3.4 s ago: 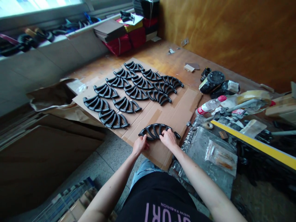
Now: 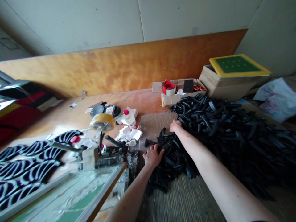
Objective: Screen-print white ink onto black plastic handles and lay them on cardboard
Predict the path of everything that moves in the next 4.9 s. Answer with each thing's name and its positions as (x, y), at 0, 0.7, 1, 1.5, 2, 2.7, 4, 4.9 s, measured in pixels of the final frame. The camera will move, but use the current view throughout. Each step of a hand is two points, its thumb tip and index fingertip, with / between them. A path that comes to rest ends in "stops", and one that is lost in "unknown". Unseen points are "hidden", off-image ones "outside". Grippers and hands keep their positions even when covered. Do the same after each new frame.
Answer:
yellow-edged screen-printing frame: (69, 197) (69, 197) (69, 197) (69, 197) (69, 197) (100, 177) (110, 218) (111, 177)
black plastic handle: hidden hidden (162, 195) (126, 213) (88, 209) (98, 208) hidden (94, 211)
left hand: (163, 150)/(159, 146) (169, 208)/(170, 195) outside outside outside outside outside outside
right hand: (172, 131)/(171, 126) (161, 174)/(159, 172) (167, 195)/(161, 191) outside/(130, 192) outside/(89, 200) (106, 202)/(114, 184) outside (106, 202)/(111, 190)

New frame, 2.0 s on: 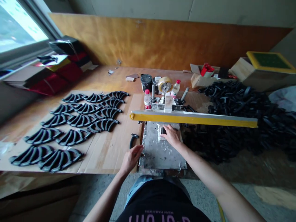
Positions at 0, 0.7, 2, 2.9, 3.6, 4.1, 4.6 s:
yellow-edged screen-printing frame: (185, 118) (182, 115) (166, 144) (178, 117) (168, 115) (177, 115) (169, 141)
black plastic handle: hidden hidden hidden hidden (203, 137) (168, 132) hidden
left hand: (142, 150)/(144, 148) (139, 110)/(147, 111) (148, 140)/(146, 135) (141, 112)/(146, 112) unknown
right hand: (161, 136)/(163, 127) (174, 129)/(175, 124) (169, 132)/(169, 134) (175, 129)/(176, 124) (204, 139)/(204, 136) (171, 135)/(167, 133) (193, 123)/(190, 122)

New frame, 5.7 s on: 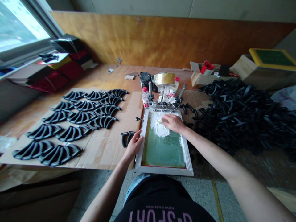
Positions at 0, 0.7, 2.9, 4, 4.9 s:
yellow-edged screen-printing frame: (164, 142) (171, 115) (174, 123) (168, 136) (164, 140)
small ink-covered squeegee: (163, 120) hidden hidden hidden (166, 131)
black plastic handle: hidden (165, 129) (120, 140) stops
left hand: (143, 136)/(142, 131) (151, 126)/(153, 126) (134, 111)/(142, 113) (138, 124)/(142, 126) (144, 137)/(143, 132)
right hand: (163, 124)/(162, 121) (166, 132)/(165, 129) (155, 136)/(154, 133) unknown

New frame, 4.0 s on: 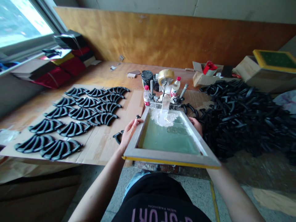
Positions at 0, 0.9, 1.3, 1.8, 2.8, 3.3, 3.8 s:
yellow-edged screen-printing frame: (167, 134) (164, 139) (164, 140) (168, 119) (165, 112) (175, 111) (165, 138)
black plastic handle: hidden hidden hidden (163, 130) (113, 141) stops
black plastic handle: hidden hidden hidden hidden (196, 129) (165, 129) hidden
left hand: (139, 121)/(143, 123) (144, 135)/(143, 130) (144, 134)/(142, 129) (134, 109)/(142, 109) (119, 142)/(116, 150) (133, 105)/(139, 110) (140, 128)/(144, 127)

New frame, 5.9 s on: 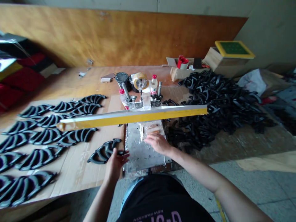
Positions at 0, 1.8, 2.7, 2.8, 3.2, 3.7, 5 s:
yellow-edged screen-printing frame: (141, 115) (153, 137) (151, 141) (151, 141) (154, 136) (167, 102) (167, 102)
black plastic handle: (119, 153) (84, 170) (84, 170) (84, 170) (84, 170) (84, 170) hidden
black plastic handle: hidden hidden hidden hidden hidden (147, 129) (69, 169)
bunch of nested black handles: hidden hidden (93, 159) (93, 159) (93, 159) (93, 159) (80, 159)
left hand: (117, 150)/(123, 152) (114, 136)/(122, 135) (126, 143)/(126, 138) (126, 143)/(126, 138) (111, 135)/(120, 133) (124, 134)/(132, 133) (82, 166)/(79, 166)
right hand: (150, 142)/(146, 142) (168, 114)/(167, 110) (148, 130)/(148, 131) (148, 131)/(147, 132) (158, 103)/(158, 96) (151, 131)/(149, 130) (96, 164)/(97, 159)

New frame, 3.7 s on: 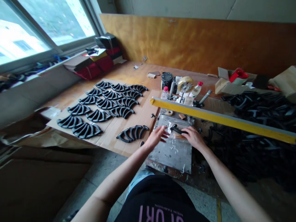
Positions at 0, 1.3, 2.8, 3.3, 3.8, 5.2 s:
yellow-edged screen-printing frame: (208, 117) (208, 117) (208, 117) (208, 117) (208, 117) (178, 140)
black plastic handle: (178, 130) (112, 132) hidden hidden hidden hidden
bunch of nested black handles: (133, 133) (122, 128) (152, 90) stops
left hand: (164, 125)/(167, 127) (120, 134)/(117, 133) (156, 94)/(152, 93) (151, 103)/(147, 98) (134, 131)/(132, 129) unknown
right hand: (182, 134)/(180, 132) (129, 138)/(129, 135) unknown

